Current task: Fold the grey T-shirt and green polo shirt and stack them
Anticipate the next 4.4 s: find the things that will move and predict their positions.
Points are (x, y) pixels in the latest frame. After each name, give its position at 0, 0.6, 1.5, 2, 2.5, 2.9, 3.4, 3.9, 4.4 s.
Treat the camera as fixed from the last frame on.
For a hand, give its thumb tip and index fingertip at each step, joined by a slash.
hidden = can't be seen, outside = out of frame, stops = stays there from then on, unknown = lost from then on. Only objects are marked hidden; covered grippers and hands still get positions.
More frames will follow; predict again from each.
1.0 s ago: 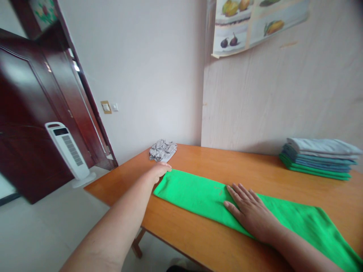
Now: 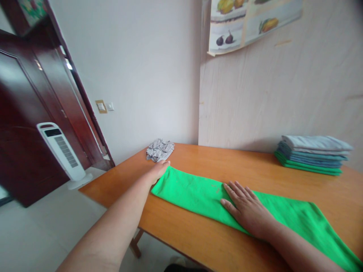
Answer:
left hand: (171, 164)/(170, 167) (183, 175)/(183, 172) (207, 196)/(205, 178) (208, 198)/(205, 178) (197, 188)/(193, 174) (189, 185)/(183, 172) (172, 168)/(171, 170) (171, 167)/(171, 169) (185, 179)/(180, 170)
right hand: (223, 205)/(225, 187) (224, 205)/(224, 187) (223, 204)/(225, 186) (214, 207)/(214, 185) (213, 210)/(212, 190) stops

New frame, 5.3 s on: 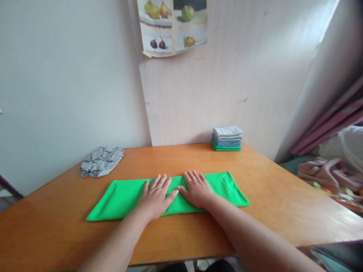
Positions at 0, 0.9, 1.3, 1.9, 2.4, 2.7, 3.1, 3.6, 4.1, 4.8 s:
green polo shirt: (176, 195) (170, 195) (171, 194) (168, 194) (177, 196) (180, 196) stops
left hand: (176, 193)/(172, 179) (175, 193)/(171, 179) (176, 192)/(171, 180) (178, 192)/(172, 179) (175, 192)/(173, 179) (167, 188)/(166, 178) (142, 190)/(134, 181) (135, 189)/(127, 181) (117, 186)/(114, 189) (113, 197)/(107, 199)
right hand: (178, 187)/(184, 174) (204, 182)/(212, 171) (209, 182)/(217, 172) (199, 178)/(205, 168) (175, 194)/(177, 181) (173, 195)/(177, 180) stops

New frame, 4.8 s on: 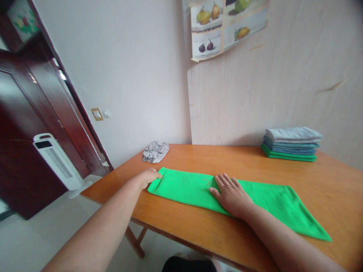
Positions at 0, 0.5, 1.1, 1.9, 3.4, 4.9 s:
green polo shirt: (221, 196) (219, 194) (233, 196) (239, 198) (236, 198) (232, 196)
left hand: (162, 179)/(159, 179) (166, 171)/(164, 172) (195, 174)/(192, 164) (206, 188)/(204, 176) (207, 188)/(206, 175) (200, 180)/(203, 172)

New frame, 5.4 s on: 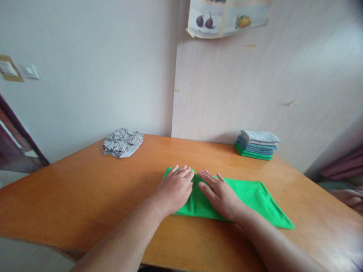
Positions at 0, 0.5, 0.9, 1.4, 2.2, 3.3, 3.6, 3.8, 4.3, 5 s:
green polo shirt: (218, 197) (218, 198) (211, 194) (210, 192) (212, 193) (201, 194) (198, 193) (198, 191) (196, 192) (203, 205)
left hand: (192, 183)/(196, 174) (202, 198)/(196, 177) (202, 199)/(196, 176) unknown
right hand: (200, 187)/(197, 174) (202, 192)/(203, 176) (241, 177)/(240, 178) (256, 194)/(269, 199) (252, 183)/(250, 181) (213, 180)/(207, 175) (201, 190)/(201, 177) (200, 191)/(201, 177) (223, 184)/(219, 175) (236, 185)/(238, 180)

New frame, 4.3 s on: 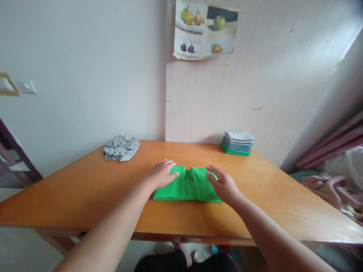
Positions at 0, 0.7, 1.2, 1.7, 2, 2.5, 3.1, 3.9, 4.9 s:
green polo shirt: (188, 184) (193, 194) (194, 194) (195, 193) (188, 201) (188, 204) stops
left hand: (178, 173)/(176, 165) (182, 190)/(179, 184) (186, 202)/(187, 192) (187, 202)/(187, 191) (186, 204)/(187, 194) (172, 198)/(176, 184) (182, 192)/(186, 177) (178, 203)/(180, 183) unknown
right hand: (207, 175)/(205, 170) (219, 177)/(222, 173) (211, 178)/(215, 179) (209, 175)/(211, 172) (206, 218)/(199, 217) (206, 232)/(195, 227) (200, 242)/(190, 231) (212, 203)/(207, 191) (210, 208)/(207, 210)

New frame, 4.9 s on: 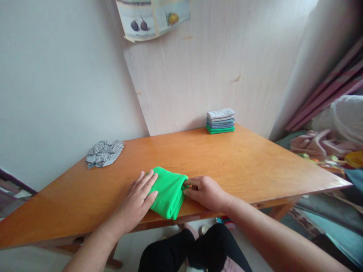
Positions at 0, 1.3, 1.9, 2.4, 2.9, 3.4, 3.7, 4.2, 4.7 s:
right hand: (187, 191)/(186, 193) (193, 180)/(191, 177) (186, 180)/(184, 179) (183, 187)/(178, 174) (188, 182)/(184, 179) (190, 181)/(188, 180) (180, 168)/(178, 168) (156, 189)/(157, 176) (146, 187)/(150, 173)

